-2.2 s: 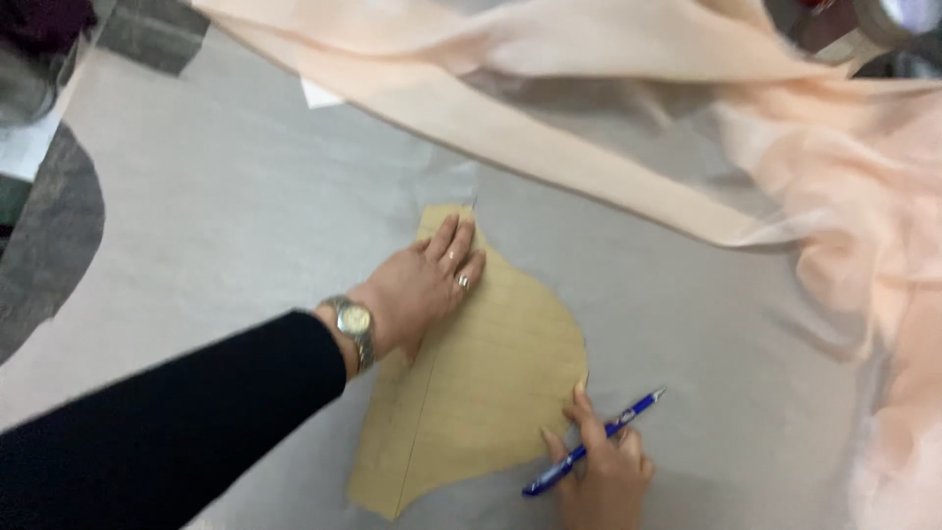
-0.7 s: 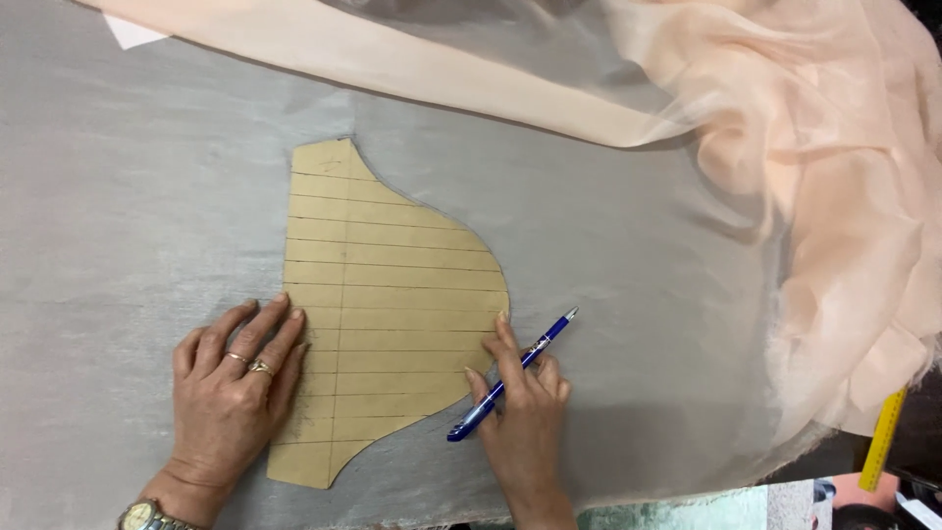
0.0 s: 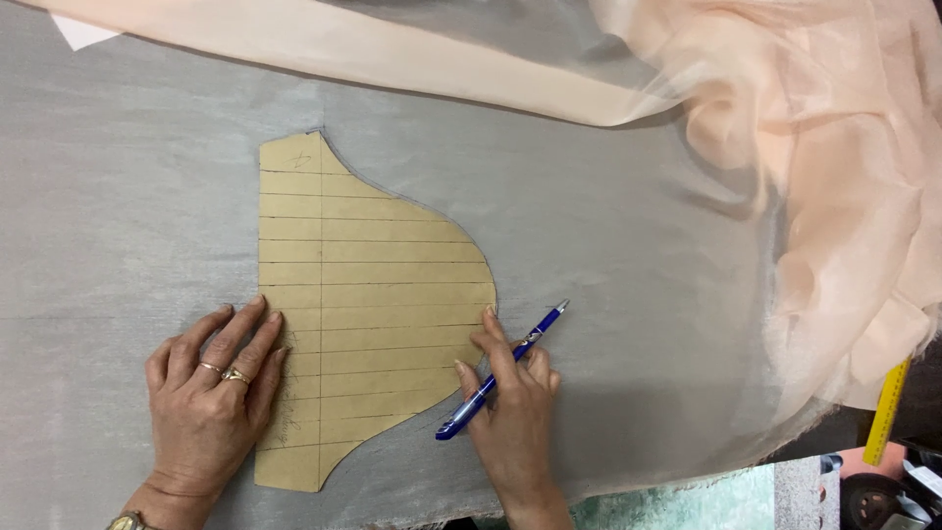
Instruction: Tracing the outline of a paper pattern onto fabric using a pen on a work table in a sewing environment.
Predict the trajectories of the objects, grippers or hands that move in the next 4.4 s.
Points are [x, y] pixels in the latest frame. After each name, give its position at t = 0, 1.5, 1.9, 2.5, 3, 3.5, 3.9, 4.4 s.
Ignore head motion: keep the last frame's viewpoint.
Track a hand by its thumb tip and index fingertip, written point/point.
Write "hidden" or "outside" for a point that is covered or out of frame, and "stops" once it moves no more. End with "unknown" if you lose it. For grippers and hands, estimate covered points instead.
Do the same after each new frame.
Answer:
tan paper sleeve pattern: [362, 309] [378, 321] [384, 320] [380, 319] [382, 317] [380, 316] stops
blue pen: [502, 371] [520, 361] [524, 359] [521, 361] [524, 361] [519, 364] [509, 374] [512, 373]
left hand: [278, 340]/[280, 314] [312, 168]/[286, 136] [326, 154]/[307, 149] [325, 150]/[309, 150] [324, 148]/[309, 150] stops
right hand: [457, 369]/[468, 340] [478, 357]/[482, 335] [480, 358]/[486, 338] [478, 361]/[486, 338] [476, 363]/[486, 339] stops

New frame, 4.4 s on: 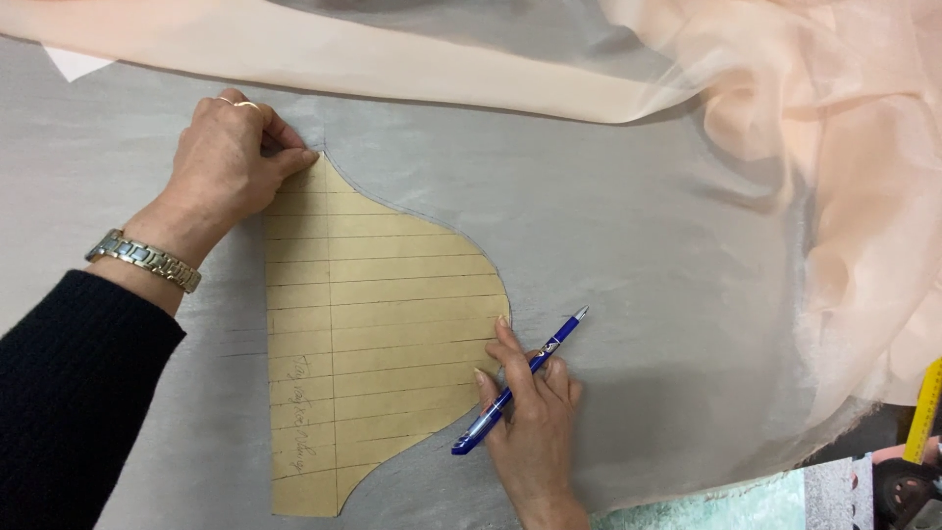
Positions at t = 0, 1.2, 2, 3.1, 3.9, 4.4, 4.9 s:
tan paper sleeve pattern: [374, 325] [386, 329] [395, 327] [397, 325] [390, 319] [381, 319] [383, 316]
blue pen: [520, 381] [533, 376] [554, 359] [553, 356] [410, 176] [397, 183] [397, 174]
left hand: [310, 156]/[295, 158] [324, 156]/[309, 160] [317, 203]/[330, 197] [380, 284]/[352, 181] [384, 298]/[357, 184] [370, 297]/[351, 194] [371, 296]/[355, 196]
right hand: [478, 379]/[486, 350] [486, 376]/[497, 349] [502, 367]/[506, 346] [505, 367]/[510, 342] [363, 157]/[359, 143] [347, 166]/[345, 151] [348, 159]/[344, 146]

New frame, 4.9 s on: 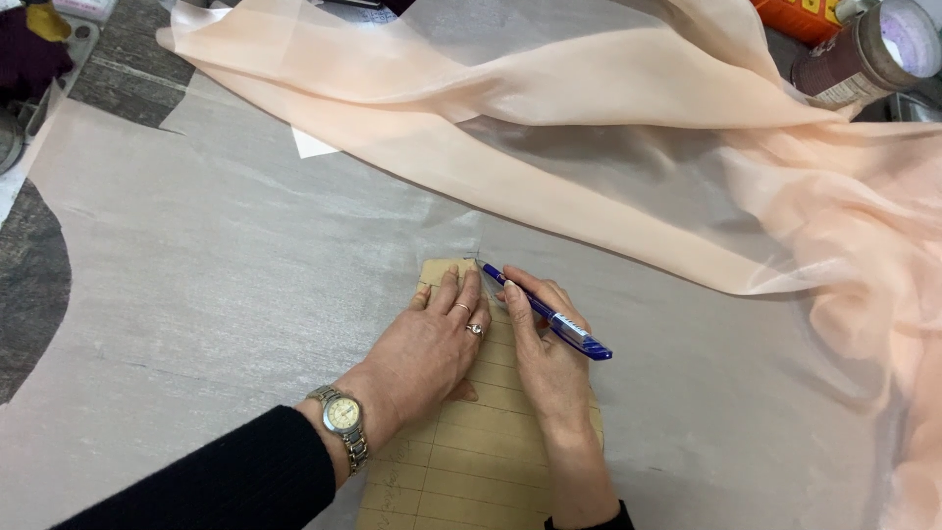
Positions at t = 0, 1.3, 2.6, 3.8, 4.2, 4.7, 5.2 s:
blue pen: [543, 309] [564, 315] [589, 319] [560, 446] [558, 445] [633, 452] [603, 332]
left hand: [468, 396]/[480, 302] [473, 388]/[491, 308] [470, 386]/[505, 323] [444, 367]/[507, 327] [435, 372]/[522, 351] [457, 391]/[539, 362] [480, 404]/[527, 369]
right hand: [508, 288]/[501, 271] [526, 292]/[516, 286] [550, 302]/[541, 297] [520, 454]/[541, 418] [522, 454]/[541, 417] [624, 417]/[610, 385] [572, 317]/[558, 309]

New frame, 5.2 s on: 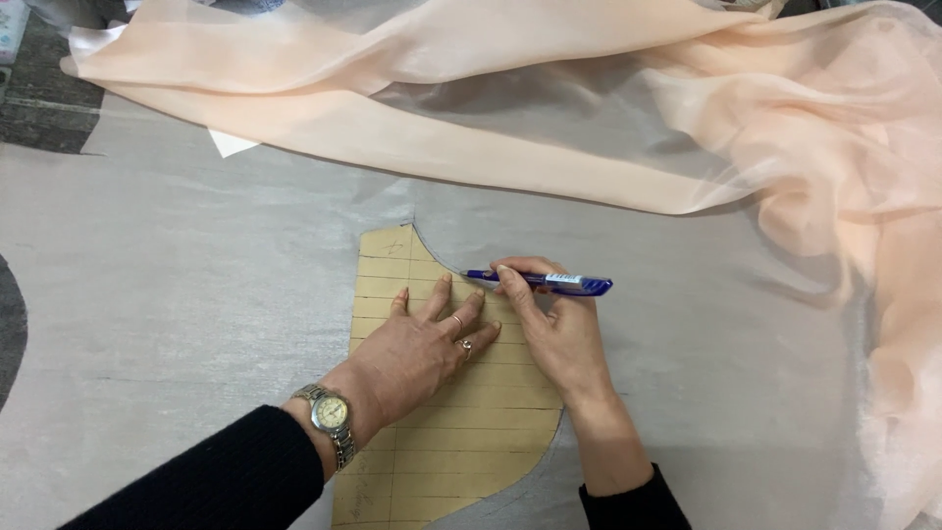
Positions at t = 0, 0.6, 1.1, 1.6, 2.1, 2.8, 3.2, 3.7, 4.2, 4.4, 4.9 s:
blue pen: [536, 281] [526, 278] [538, 282] [562, 289] [572, 293] [592, 307] [592, 307] [604, 330] [611, 339] [617, 348] [627, 361]
left hand: [440, 374]/[484, 333] [439, 370]/[487, 333] [436, 378]/[484, 332] [431, 371]/[485, 330] [422, 361]/[494, 331] [438, 362]/[503, 335] [444, 363]/[508, 342] [446, 368]/[514, 347] [452, 370]/[521, 349] [461, 366]/[520, 349] [461, 370]/[527, 353]
right hand: [501, 271]/[491, 267] [492, 268]/[485, 265] [503, 268]/[496, 270] [525, 278]/[517, 279] [538, 280]/[530, 281] [559, 294]/[549, 291] [558, 293]/[549, 290] [569, 313]/[562, 311] [575, 322]/[569, 319] [582, 328]/[574, 325] [592, 341]/[584, 338]

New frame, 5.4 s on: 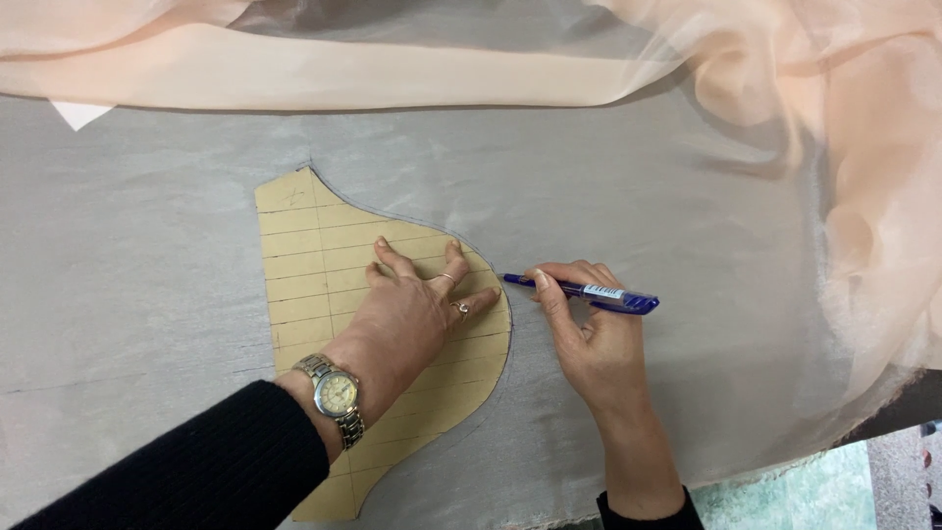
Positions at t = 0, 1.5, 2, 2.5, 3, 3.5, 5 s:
tan paper sleeve pattern: [375, 333] [375, 332] [377, 334] [379, 337] [396, 328] [378, 324] [378, 331]
blue pen: [578, 290] [588, 318] [595, 328] [516, 358] [489, 354] [487, 349] [479, 364]
left hand: [409, 324]/[481, 295] [411, 330]/[489, 307] [397, 332]/[498, 301] [404, 322]/[483, 295] [415, 319]/[458, 282] [265, 357]/[269, 313] [303, 413]/[304, 417]
right hand: [537, 275]/[532, 273] [551, 297]/[540, 298] [558, 309]/[544, 313] [521, 367]/[508, 322] [502, 368]/[496, 307] [499, 363]/[496, 308] [491, 371]/[494, 314]

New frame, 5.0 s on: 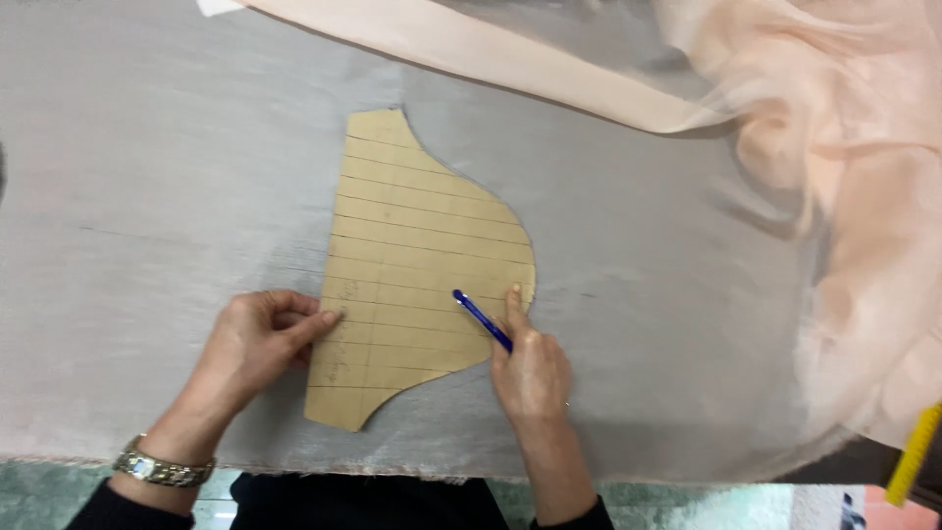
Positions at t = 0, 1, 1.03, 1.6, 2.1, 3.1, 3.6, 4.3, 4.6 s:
blue pen: [489, 327] [485, 343] [485, 346] [486, 348] [485, 345] [487, 342] [495, 345] [505, 340] [503, 337]
left hand: [336, 318]/[333, 323] [320, 333]/[323, 336] [319, 334]/[322, 336] [311, 340]/[314, 341] [312, 340]/[316, 342] [314, 339]/[319, 343] [322, 340]/[323, 344] [330, 336]/[315, 353] [325, 334]/[311, 349]
right hand: [498, 335]/[513, 287] [490, 337]/[512, 298] [490, 338]/[512, 300] [487, 346]/[517, 303] [488, 341]/[519, 301] [491, 343]/[522, 300] [502, 361]/[522, 303] [511, 355]/[527, 301] [505, 350]/[524, 298]

